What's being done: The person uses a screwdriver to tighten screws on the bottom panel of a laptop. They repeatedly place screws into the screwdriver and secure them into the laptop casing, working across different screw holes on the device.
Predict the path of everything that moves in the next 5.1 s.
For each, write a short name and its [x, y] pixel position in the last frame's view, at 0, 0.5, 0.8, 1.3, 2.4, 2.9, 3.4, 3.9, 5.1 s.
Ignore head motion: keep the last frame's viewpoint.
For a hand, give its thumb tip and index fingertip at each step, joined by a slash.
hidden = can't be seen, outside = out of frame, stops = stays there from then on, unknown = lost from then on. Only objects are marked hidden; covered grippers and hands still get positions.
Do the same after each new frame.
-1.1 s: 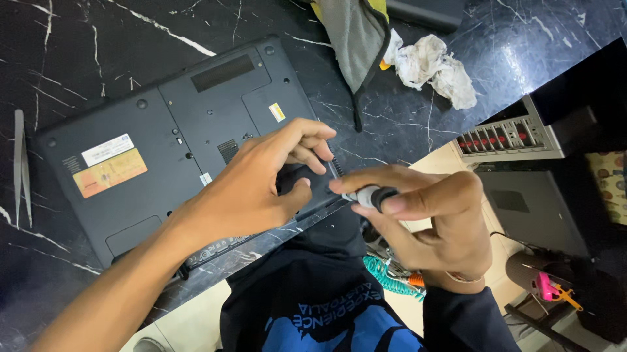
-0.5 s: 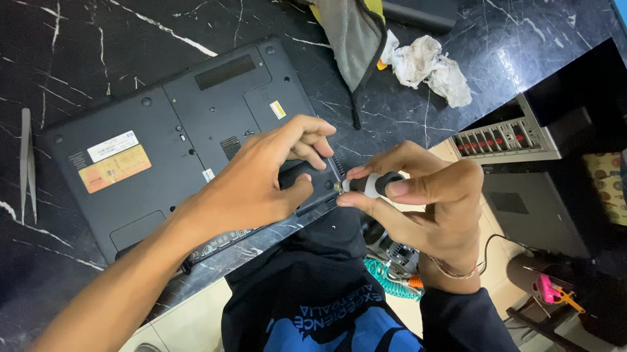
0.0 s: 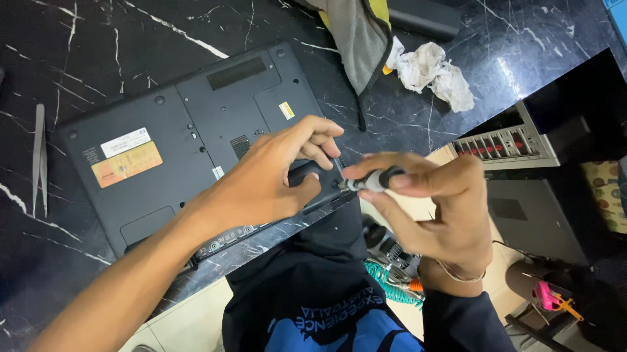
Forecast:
black and grey screwdriver: [371, 181] [372, 179] [400, 170] [328, 172] [327, 143] [329, 153] [328, 158] [330, 167] [353, 119]
left hand: [312, 178]/[340, 138] [311, 180]/[340, 139] [324, 186]/[344, 154] [287, 171]/[289, 175] [239, 147]/[236, 148] [223, 128]/[234, 134] [229, 135]/[240, 143] [240, 150]/[241, 155] [221, 131]/[245, 134]
right hand: [366, 199]/[381, 179] [351, 207]/[382, 182] [376, 164]/[475, 150] [337, 184]/[363, 170] [331, 148]/[335, 143] [332, 159]/[338, 154] [331, 163]/[337, 161] [332, 172]/[336, 171] [362, 111]/[369, 87]

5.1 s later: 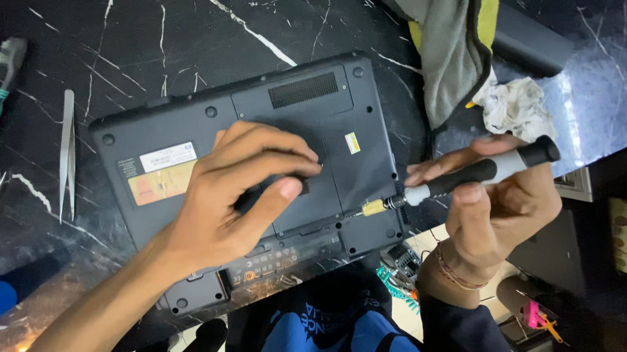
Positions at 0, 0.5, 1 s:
black and grey screwdriver: [446, 184] [402, 197] [293, 258]
left hand: [294, 180]/[314, 177] [243, 184]/[300, 182] [141, 272]/[220, 252]
right hand: [463, 182]/[474, 149] [409, 201]/[426, 167] [302, 259]/[316, 226]

